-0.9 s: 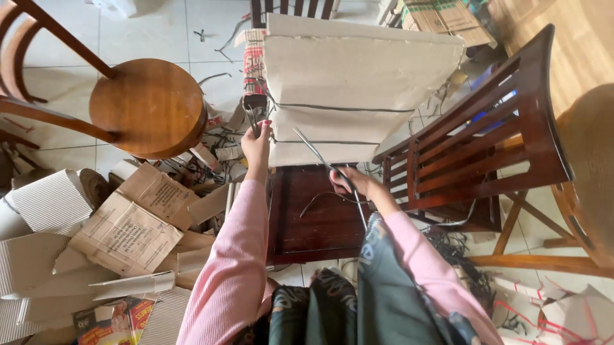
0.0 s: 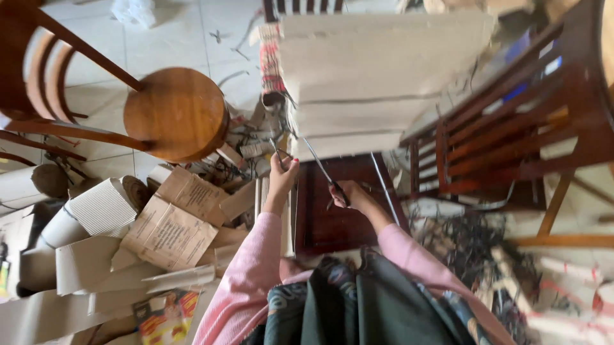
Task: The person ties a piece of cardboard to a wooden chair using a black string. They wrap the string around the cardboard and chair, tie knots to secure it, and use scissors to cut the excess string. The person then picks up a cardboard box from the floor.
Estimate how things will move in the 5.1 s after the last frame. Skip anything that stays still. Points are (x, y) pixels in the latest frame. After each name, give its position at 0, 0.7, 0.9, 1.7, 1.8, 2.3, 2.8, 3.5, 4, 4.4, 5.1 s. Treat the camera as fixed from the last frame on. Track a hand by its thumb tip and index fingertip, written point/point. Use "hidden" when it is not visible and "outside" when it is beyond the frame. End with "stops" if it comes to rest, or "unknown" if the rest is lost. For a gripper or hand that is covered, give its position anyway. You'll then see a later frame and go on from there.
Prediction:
scissors with red and black handles: (328, 179) (396, 228) stops
long black string: (280, 155) (342, 247) (353, 258) (324, 295) (313, 305) (327, 341) (320, 320) (318, 310) (292, 275) (296, 257) (269, 239)
left hand: (295, 161)/(285, 154) (354, 263)/(351, 252) (360, 266)/(364, 260) (307, 286)/(305, 272) (274, 302)/(270, 289) (320, 336)/(310, 318) (279, 325)/(284, 319) (293, 333)/(292, 327) (277, 282)/(274, 279) (276, 247)/(274, 244) (208, 233)/(212, 231)
right hand: (328, 188)/(333, 198) (387, 239)/(391, 243) (382, 244)/(387, 245) (363, 294)/(359, 297) (369, 297)/(365, 291) outside (406, 311)/(406, 309) (318, 248)/(322, 243) (296, 238)/(294, 234) (291, 244)/(295, 242) (265, 238)/(265, 237)

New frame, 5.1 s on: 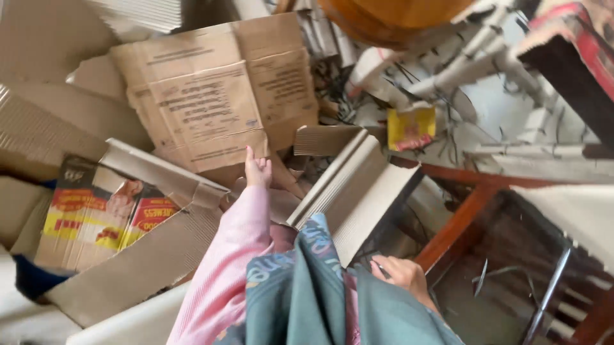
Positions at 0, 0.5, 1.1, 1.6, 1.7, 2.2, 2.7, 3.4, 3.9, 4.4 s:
long black string: (382, 271) (404, 312) outside hidden hidden hidden hidden hidden hidden hidden
flattened printed cardboard box: (221, 94) (219, 94) (506, 335) outside outside outside (569, 344) (511, 342) (495, 338) (495, 337)
left hand: (249, 148)/(253, 147) (273, 142)/(270, 142) outside outside outside outside outside outside/(488, 337) (454, 339)/(455, 343) (447, 317)/(452, 295)
right hand: (374, 262)/(375, 261) (351, 274)/(350, 273) (469, 343)/(454, 333) outside outside/(483, 337) (547, 297)/(556, 295) (519, 336)/outside outside outside outside

